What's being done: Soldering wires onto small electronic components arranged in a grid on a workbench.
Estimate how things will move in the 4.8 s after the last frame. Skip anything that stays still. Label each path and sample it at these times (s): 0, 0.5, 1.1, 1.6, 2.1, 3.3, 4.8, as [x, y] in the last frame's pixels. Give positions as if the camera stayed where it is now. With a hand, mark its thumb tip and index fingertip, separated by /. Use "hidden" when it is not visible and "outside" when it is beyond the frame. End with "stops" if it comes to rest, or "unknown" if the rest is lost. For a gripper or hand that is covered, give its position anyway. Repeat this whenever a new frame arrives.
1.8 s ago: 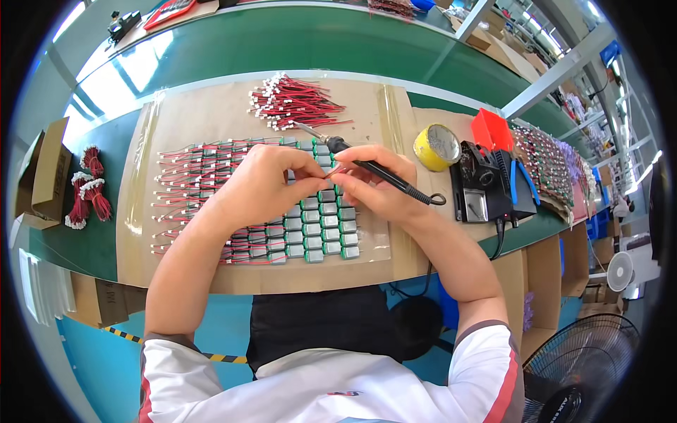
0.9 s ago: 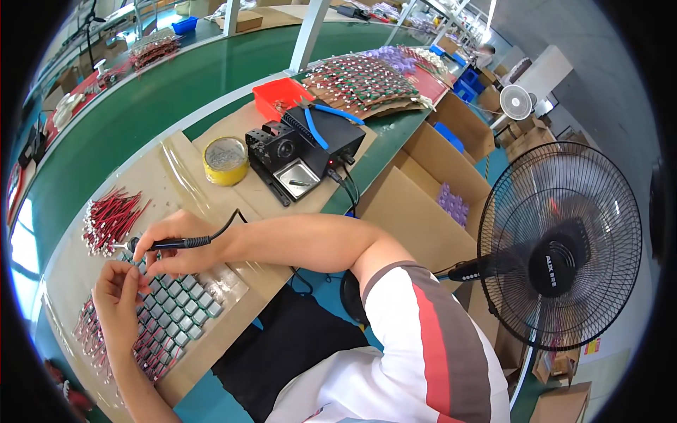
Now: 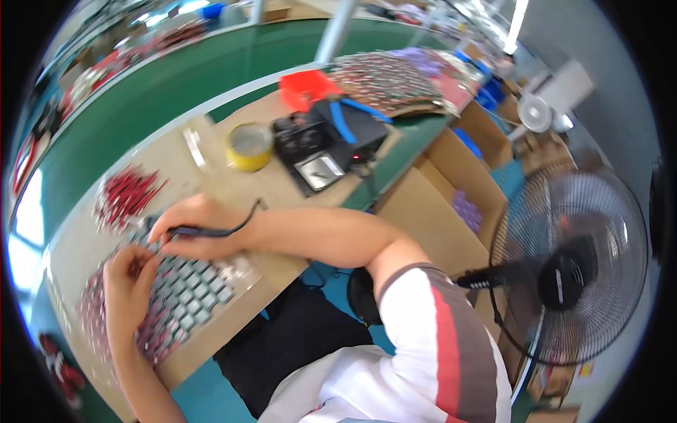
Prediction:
black soldering iron: [182, 231] [206, 181] [208, 208] [208, 209] [208, 209] [212, 205] [215, 208]
red and black wire with white connector: [158, 253] [145, 237] [152, 240] [154, 238] [154, 237] [153, 238] [159, 254]
left hand: [152, 262]/[149, 265] [142, 244]/[138, 247] [148, 246]/[144, 249] [149, 245]/[145, 248] [148, 247]/[147, 250] [149, 245]/[145, 248] [159, 260]/[147, 257]
right hand: [170, 251]/[156, 240] [204, 190]/[184, 173] [210, 211]/[190, 205] [209, 213]/[190, 207] [209, 214]/[190, 207] [211, 210]/[192, 204] [213, 210]/[194, 206]

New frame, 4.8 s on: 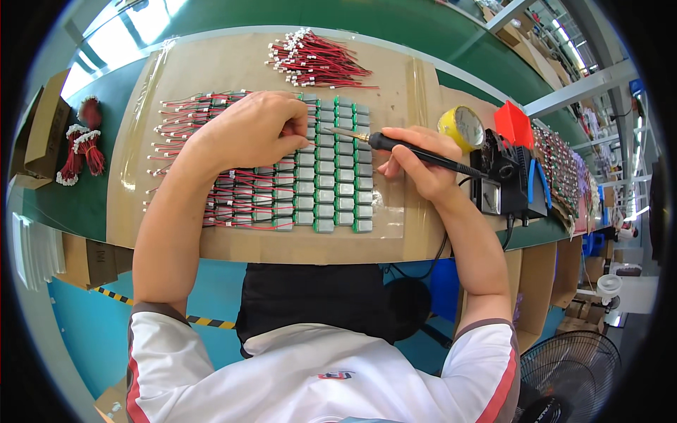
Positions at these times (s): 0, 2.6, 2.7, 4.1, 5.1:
black soldering iron: [402, 147] [401, 145] [402, 145] [419, 117] [414, 119]
left hand: [301, 141]/[291, 130] [303, 128]/[291, 123] [303, 128]/[291, 123] [307, 123]/[297, 114] [285, 47]/[281, 45]
right hand: [398, 147]/[384, 129] [400, 147]/[386, 127] [401, 146]/[387, 126] [415, 124]/[414, 102] [407, 122]/[407, 102]

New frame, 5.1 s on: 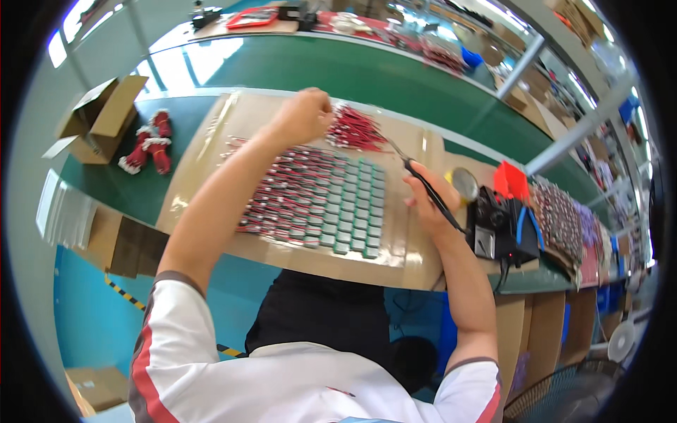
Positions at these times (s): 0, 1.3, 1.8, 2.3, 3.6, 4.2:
black soldering iron: [419, 178] [388, 198] [405, 201] stops
red and black wire with white connector: [332, 113] [361, 204] [339, 187] [343, 181] stops
left hand: [330, 116]/[327, 113] [350, 208]/[346, 202] [331, 191]/[323, 188] [339, 182]/[329, 179] stops
right hand: [413, 180]/[414, 164] [375, 206]/[374, 191] [400, 206]/[396, 183] [399, 205]/[394, 190] stops

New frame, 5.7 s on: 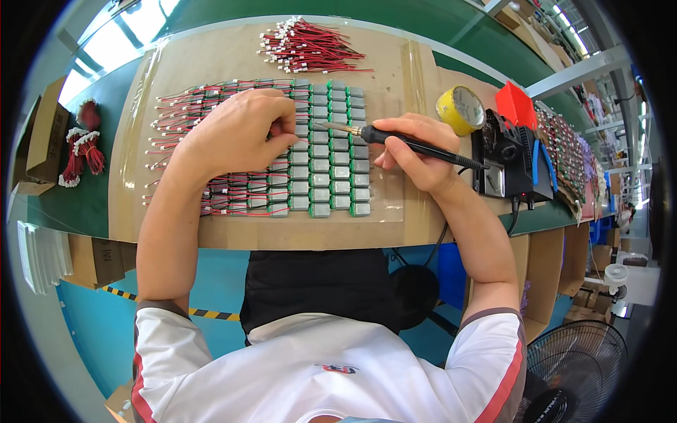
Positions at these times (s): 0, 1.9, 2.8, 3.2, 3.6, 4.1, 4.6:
black soldering iron: [395, 139] [390, 142] [400, 130] [406, 115] [412, 103] [421, 109] [413, 112]
right hand: [393, 138]/[379, 123] [392, 142]/[375, 127] [394, 132]/[382, 114] [399, 115]/[391, 95] [402, 106]/[394, 82] [402, 105]/[402, 82] [391, 105]/[395, 86]

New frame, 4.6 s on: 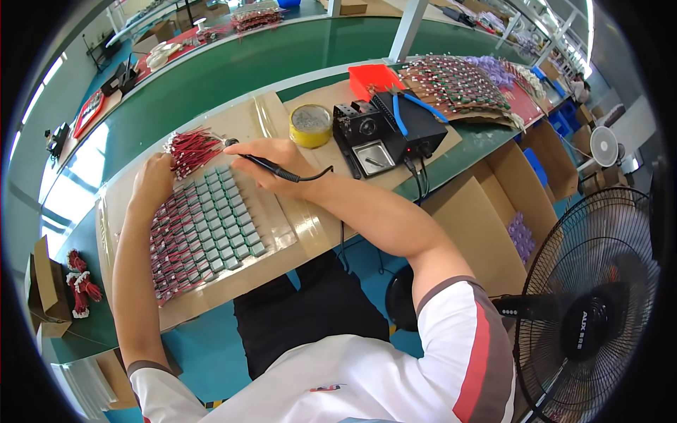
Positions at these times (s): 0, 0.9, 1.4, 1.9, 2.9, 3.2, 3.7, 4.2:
black soldering iron: [256, 161] [256, 162] [251, 153] [253, 134] [213, 174] [212, 176] [213, 183] [249, 176]
red and black wire with white connector: hidden [171, 160] [191, 168] [219, 147] [194, 198] [193, 204] [201, 207] [195, 213]
left hand: [169, 173]/[170, 166] [169, 163]/[164, 164] [187, 181]/[186, 169] [206, 156]/[211, 146] [194, 206]/[188, 201] [188, 211]/[189, 208] [200, 216]/[199, 210] [194, 217]/[187, 219]
right hand: [237, 167]/[231, 153] [240, 171]/[231, 156] [223, 164]/[217, 151] [234, 153]/[228, 139] [202, 197]/[183, 180] [206, 201]/[185, 185] [213, 202]/[192, 187] [249, 184]/[231, 162]

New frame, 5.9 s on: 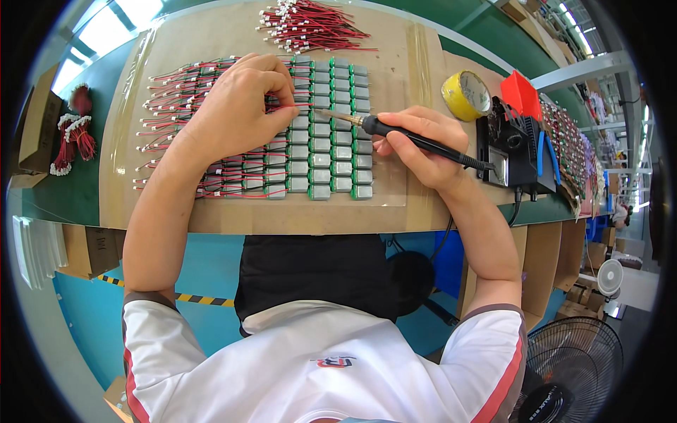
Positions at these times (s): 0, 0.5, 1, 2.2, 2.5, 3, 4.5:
left hand: [289, 109]/[277, 105] [289, 110]/[279, 107] [288, 109]/[278, 106] [297, 113]/[298, 100] [297, 119]/[298, 109] [294, 118]/[294, 111] [293, 115]/[290, 112]

